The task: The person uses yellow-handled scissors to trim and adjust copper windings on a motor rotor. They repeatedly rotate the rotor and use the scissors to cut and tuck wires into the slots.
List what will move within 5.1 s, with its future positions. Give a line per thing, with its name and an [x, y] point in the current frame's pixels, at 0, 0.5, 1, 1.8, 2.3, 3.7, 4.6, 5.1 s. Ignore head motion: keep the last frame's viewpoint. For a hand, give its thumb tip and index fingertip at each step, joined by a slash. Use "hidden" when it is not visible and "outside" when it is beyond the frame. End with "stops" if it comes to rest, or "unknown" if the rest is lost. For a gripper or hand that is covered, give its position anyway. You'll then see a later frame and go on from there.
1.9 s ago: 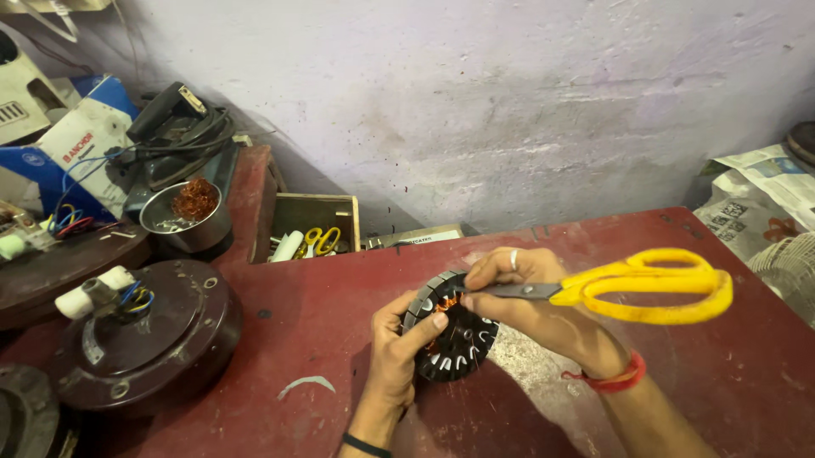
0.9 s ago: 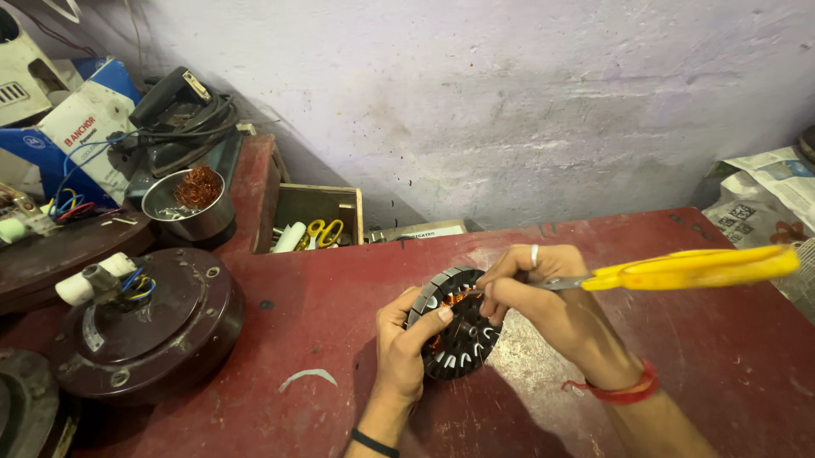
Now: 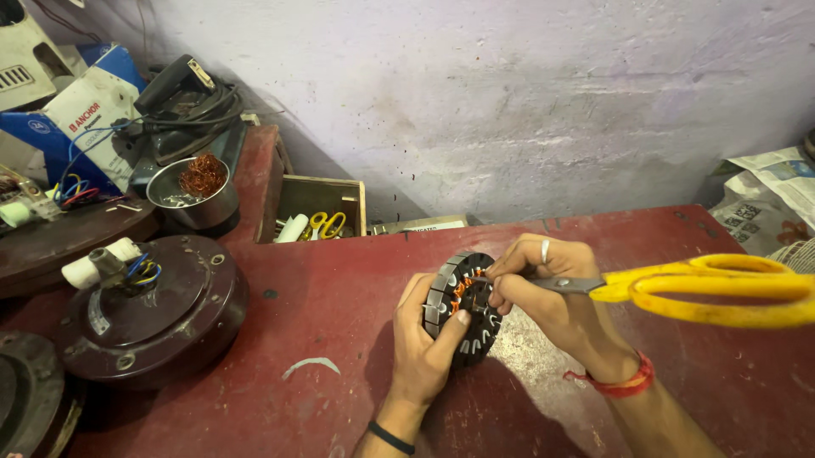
large yellow-handled scissors: [621, 286] [612, 285] [608, 271] [596, 279] [641, 262] [624, 289] [560, 384] [571, 352]
black slotted motor rotor with copper windings: [463, 308] [462, 309] [465, 307] [467, 308] [465, 317] [462, 318] [449, 316] [452, 316]
left hand: [465, 313]/[459, 286] [472, 310]/[452, 275] [457, 314]/[450, 275] [459, 311]/[454, 277] [441, 320]/[455, 281] [416, 317]/[431, 276] [410, 317]/[431, 271] [413, 317]/[438, 267]
right hand: [507, 280]/[499, 284] [499, 279]/[490, 277] [503, 269]/[497, 277] [493, 274]/[486, 278] [527, 259]/[520, 265] [505, 287]/[494, 290] [470, 303]/[472, 299] [480, 294]/[485, 296]

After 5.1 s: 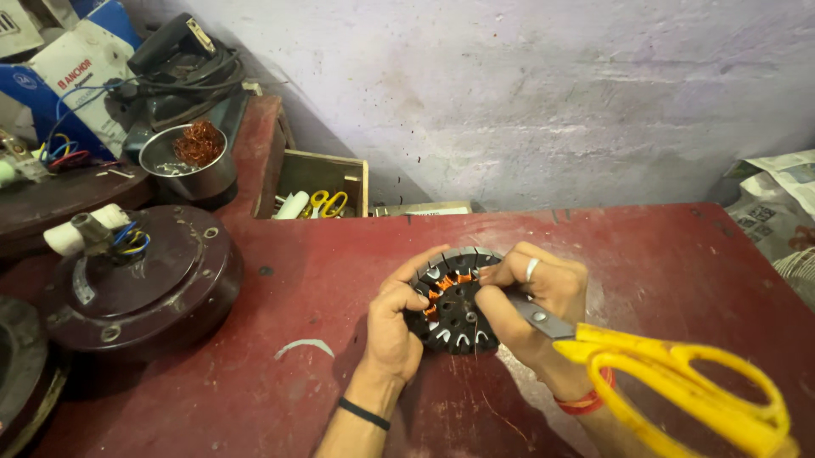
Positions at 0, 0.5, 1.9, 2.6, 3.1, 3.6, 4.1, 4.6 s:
large yellow-handled scissors: [588, 346] [680, 255] [641, 288] [643, 315] [624, 259] [574, 276] [632, 279] [611, 285]
black slotted motor rotor with copper windings: [461, 303] [474, 300] [470, 304] [464, 302] [465, 304] [453, 305] [436, 279] [429, 292]
left hand: [420, 301]/[448, 251] [456, 294]/[468, 257] [445, 284]/[455, 258] [434, 283]/[420, 250] [436, 276]/[431, 250] [440, 292]/[458, 255] [429, 328]/[453, 249] [390, 301]/[427, 250]
right hand: [493, 281]/[499, 283] [553, 246]/[547, 260] [517, 270]/[511, 281] [545, 240]/[535, 238] [527, 243]/[519, 257] [487, 263]/[490, 273] [506, 245]/[504, 244] [486, 265]/[485, 258]

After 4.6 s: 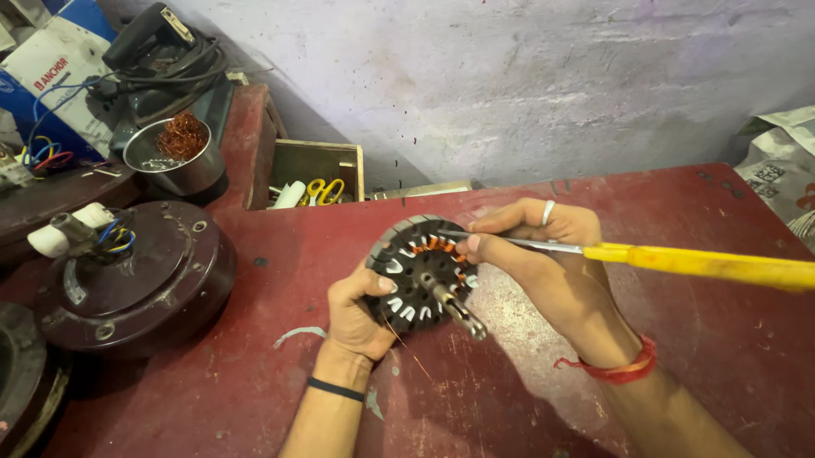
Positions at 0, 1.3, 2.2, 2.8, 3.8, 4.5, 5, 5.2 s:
large yellow-handled scissors: [611, 253] [618, 249] [593, 315] [610, 292] [599, 318] [603, 289] [599, 306] [590, 321]
left hand: [383, 284]/[421, 230] [399, 285]/[435, 241] [398, 287]/[432, 241] [393, 284]/[428, 241] [392, 285]/[427, 243] [394, 279]/[425, 233] [396, 272]/[428, 243] [394, 274]/[427, 244]
right hand: [480, 240]/[479, 234] [497, 245]/[493, 247] [482, 263]/[489, 258] [494, 255]/[491, 261] [492, 265]/[503, 282] [505, 252]/[500, 259] [499, 255]/[494, 256] [494, 259]/[495, 260]

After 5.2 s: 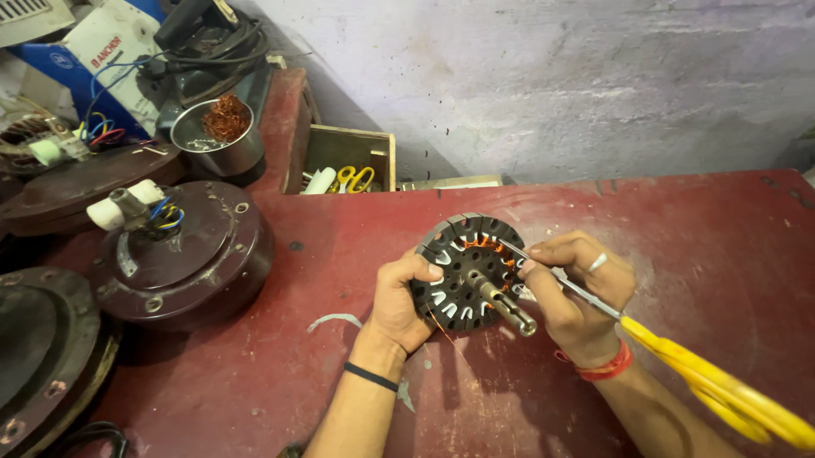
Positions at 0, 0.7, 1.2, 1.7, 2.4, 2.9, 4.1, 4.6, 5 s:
large yellow-handled scissors: [639, 332] [640, 344] [669, 332] [643, 350] [664, 344] [656, 340] [654, 344] [673, 330] [676, 293]
right hand: [537, 261]/[538, 262] [546, 270]/[546, 275] [562, 265]/[553, 269] [543, 269]/[544, 273] [557, 270]/[556, 272] [553, 274]/[554, 286] [554, 275]/[548, 278] [558, 264]/[553, 269] [528, 259]/[531, 263]

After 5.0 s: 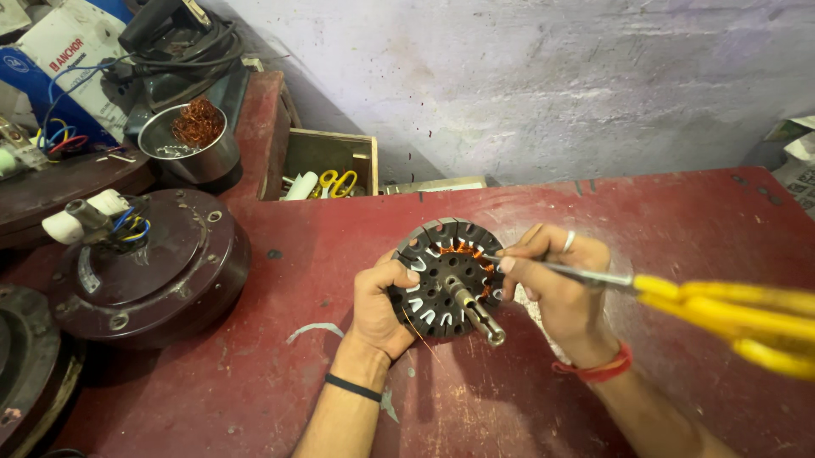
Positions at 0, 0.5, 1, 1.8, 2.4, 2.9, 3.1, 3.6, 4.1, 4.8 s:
large yellow-handled scissors: [657, 291] [667, 334] [656, 334] [667, 308] [633, 316] [660, 313] [613, 350] [641, 275] [635, 315] [630, 333]
left hand: [410, 275]/[444, 242] [409, 274]/[440, 240] [409, 275]/[440, 241] [410, 278]/[447, 246] [408, 276]/[446, 242] [412, 277]/[448, 243] [415, 276]/[451, 246] [410, 259]/[455, 240] [411, 255]/[447, 240] [404, 253]/[440, 241]
right hand: [511, 261]/[513, 265] [523, 264]/[524, 269] [519, 264]/[518, 268] [521, 259]/[522, 265] [503, 267]/[508, 268] [510, 253]/[516, 257] [501, 262]/[505, 264] [504, 244]/[506, 246] [502, 265]/[502, 268] [501, 268]/[501, 271]

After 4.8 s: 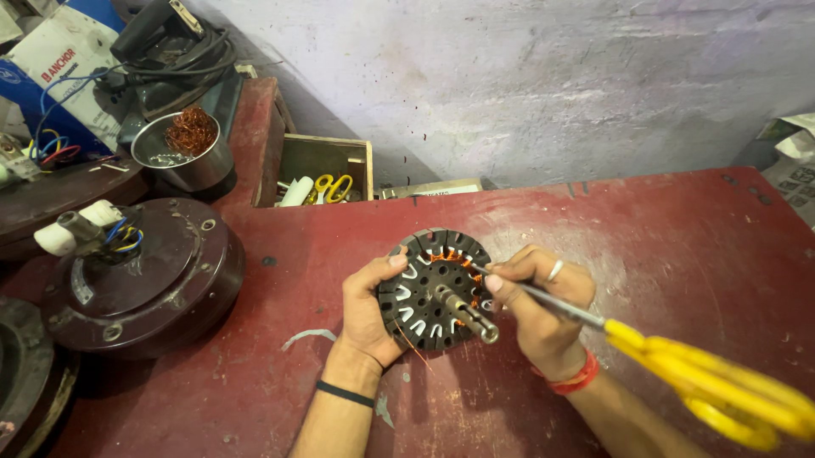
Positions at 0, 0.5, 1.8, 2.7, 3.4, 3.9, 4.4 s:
large yellow-handled scissors: [624, 337] [634, 338] [623, 267] [607, 326] [618, 267] [622, 276] [655, 291]
left hand: [398, 260]/[434, 246] [384, 259]/[415, 239] [373, 254]/[411, 234] [383, 255]/[416, 239] stops
right hand: [495, 273]/[495, 276] [509, 267]/[512, 266] [512, 256]/[515, 254] [485, 272]/[488, 275] [505, 258]/[511, 260] [496, 262]/[501, 264] [549, 235]/[559, 237]

